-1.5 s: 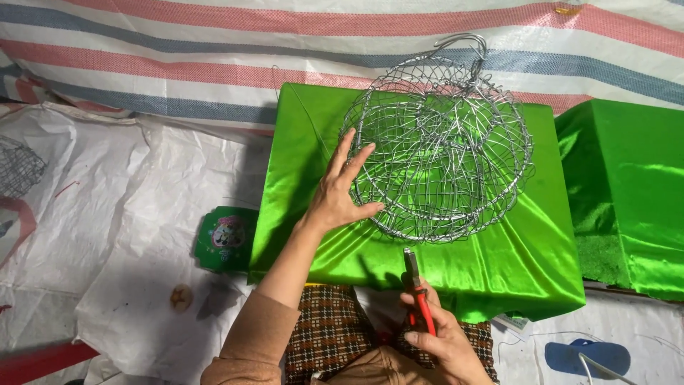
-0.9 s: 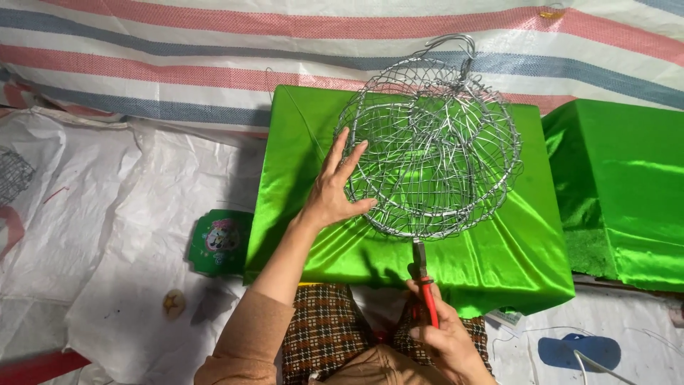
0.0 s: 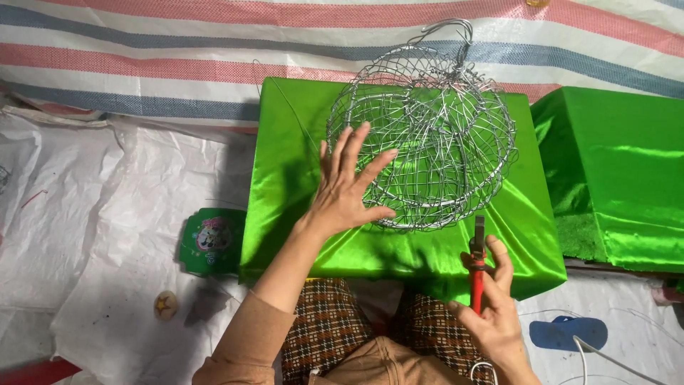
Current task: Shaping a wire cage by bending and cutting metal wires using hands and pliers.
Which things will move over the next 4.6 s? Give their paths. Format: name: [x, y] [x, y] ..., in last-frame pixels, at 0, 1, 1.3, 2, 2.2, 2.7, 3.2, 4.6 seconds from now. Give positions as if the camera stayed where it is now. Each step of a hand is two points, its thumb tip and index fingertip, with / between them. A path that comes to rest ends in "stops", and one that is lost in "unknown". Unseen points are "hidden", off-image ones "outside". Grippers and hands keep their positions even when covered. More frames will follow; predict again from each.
round silver wire cage: [421, 137] [428, 137] [435, 140] [431, 136] [432, 134] [429, 134] [431, 129] [478, 114]
red-handled pliers: [478, 263] [462, 259] [478, 261] [495, 226] [502, 237] stops
left hand: [394, 215]/[392, 148] [388, 197]/[395, 135] [401, 212]/[382, 175] [402, 223]/[402, 193] [405, 224]/[403, 193] [404, 224]/[403, 192] [411, 223]/[403, 191] [466, 188]/[476, 175]
right hand: [447, 307]/[449, 273] [449, 302]/[453, 264] [463, 300]/[466, 260] [482, 247]/[496, 225] [445, 246]/[445, 230] [421, 230]/[434, 232] [425, 226]/[436, 229] [503, 184]/[511, 183]

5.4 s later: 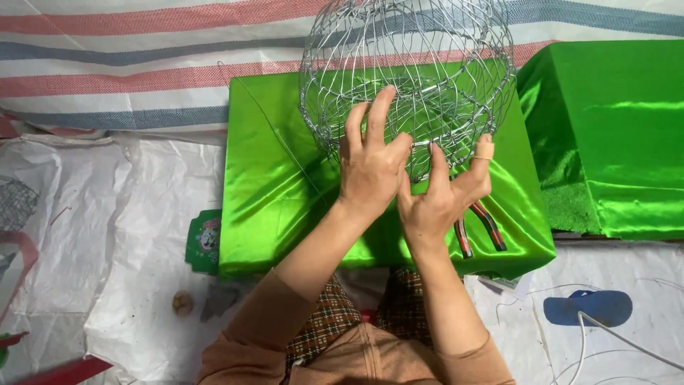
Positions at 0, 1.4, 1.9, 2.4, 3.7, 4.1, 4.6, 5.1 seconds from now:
round silver wire cage: [407, 77] [405, 75] [406, 73] [405, 75] [408, 79] [406, 97] [396, 109] [397, 116]
red-handled pliers: [474, 219] [467, 201] [479, 224] stops
left hand: [409, 138]/[401, 151] [397, 124]/[397, 139] [399, 124]/[400, 132] [399, 124]/[399, 132] [400, 134]/[403, 142] [394, 167]/[403, 170] [384, 195]/[390, 198] [392, 212]/[398, 211]
right hand: [401, 151]/[430, 148] [459, 220]/[474, 211] [407, 168]/[429, 159] [422, 173]/[450, 163] [412, 168]/[434, 163] [434, 201]/[452, 195] [444, 193]/[462, 182] [429, 207]/[457, 196]

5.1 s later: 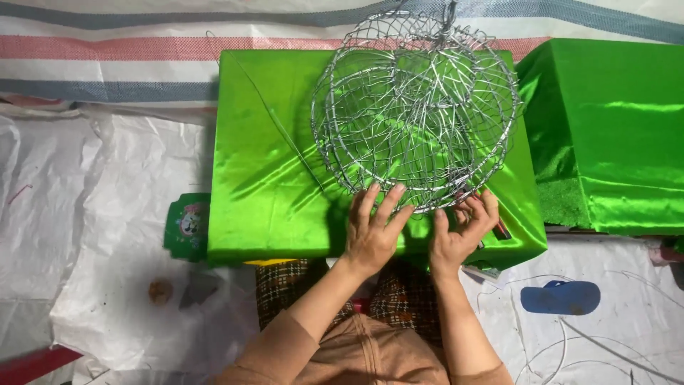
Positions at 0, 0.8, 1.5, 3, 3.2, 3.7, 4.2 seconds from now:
round silver wire cage: [416, 111] [413, 111] [420, 115] [398, 123] stops
red-handled pliers: [486, 219] [467, 203] [474, 209] [408, 259] [406, 253] [411, 255] [415, 256]
left hand: [404, 210]/[411, 209] [397, 214]/[406, 212] [449, 176]/[457, 177] [423, 176]/[426, 185] [429, 176]/[428, 185] stops
right hand: [440, 206]/[469, 197] [455, 216]/[467, 212] [468, 228]/[481, 227] [419, 317]/[403, 289] [410, 308]/[397, 278] [418, 304]/[403, 278] [408, 298]/[395, 286]

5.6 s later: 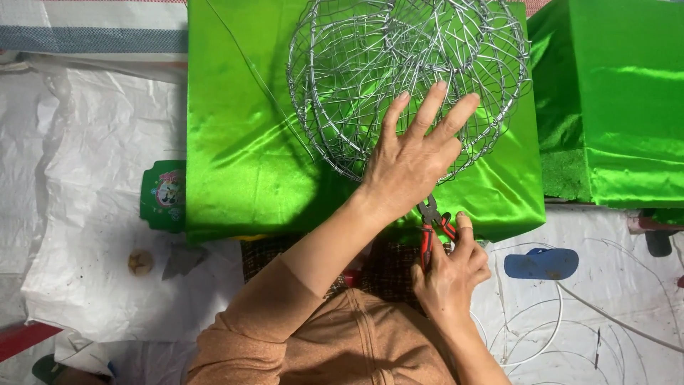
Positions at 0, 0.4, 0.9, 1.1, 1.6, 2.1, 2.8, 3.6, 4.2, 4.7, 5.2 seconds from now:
round silver wire cage: [408, 79] [409, 81] [408, 80] [411, 77] [413, 75] [427, 85] [415, 84] stops
red-handled pliers: [434, 227] [435, 227] [431, 227] [431, 226] [422, 255] [415, 249] [407, 252] [377, 244] [376, 241] [378, 242] [388, 248]
left hand: [441, 139]/[444, 149] [442, 137]/[446, 150] [445, 134]/[447, 145] [449, 133]/[449, 144] [447, 151]/[455, 162] [351, 190]/[342, 174] [374, 188]/[350, 159] [360, 182]/[355, 161] [360, 183]/[354, 157] stops
right hand: [422, 258]/[427, 229] [424, 253]/[434, 232] [422, 261]/[431, 254] [418, 265]/[426, 252] [415, 297]/[398, 266] [402, 307]/[390, 269] [398, 307]/[383, 274] [404, 295]/[383, 265] [399, 281]/[382, 264] [395, 281]/[380, 261] [397, 300]/[385, 273]

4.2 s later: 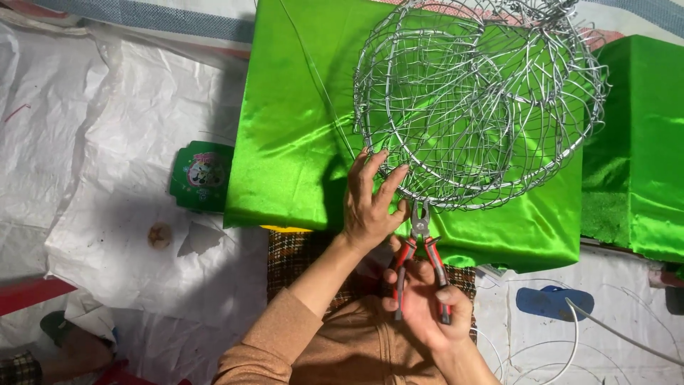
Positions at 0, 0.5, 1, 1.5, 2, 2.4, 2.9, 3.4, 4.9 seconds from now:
round silver wire cage: [481, 101] [479, 99] [481, 97] [483, 95] [484, 92] [489, 92] [488, 93] [487, 92] [498, 89]
red-handled pliers: [421, 252] [423, 254] [432, 261] [444, 254] [433, 256] [421, 256] [421, 259] [426, 260] [486, 244]
left hand: [401, 192]/[406, 165] [402, 188]/[404, 164] [401, 190]/[407, 163] [393, 186]/[402, 164] [394, 179]/[374, 132] [380, 169]/[372, 146] [378, 142]/[382, 139] [383, 139]/[384, 135] [465, 193]/[459, 172]
right hand: [441, 296]/[426, 276] [435, 295]/[423, 272] [435, 314]/[426, 285] [429, 304]/[415, 269] [425, 310]/[407, 275] [410, 307]/[397, 277] [412, 311]/[397, 279] [415, 314]/[399, 280] [455, 298]/[447, 261]

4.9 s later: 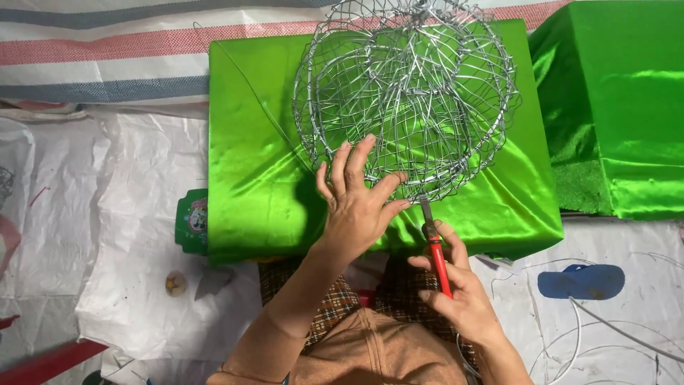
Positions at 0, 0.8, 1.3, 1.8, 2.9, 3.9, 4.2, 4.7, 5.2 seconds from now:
red-handled pliers: [435, 246] [482, 204] [482, 219] [482, 219] [485, 199] [434, 233] stops
right hand: [423, 303]/[409, 267] [467, 227]/[483, 217] [401, 183]/[429, 163] [410, 177]/[421, 174] [485, 217]/[491, 219] [428, 279]/[414, 241] [426, 275]/[420, 234] [427, 274]/[421, 233] [424, 274]/[413, 239]

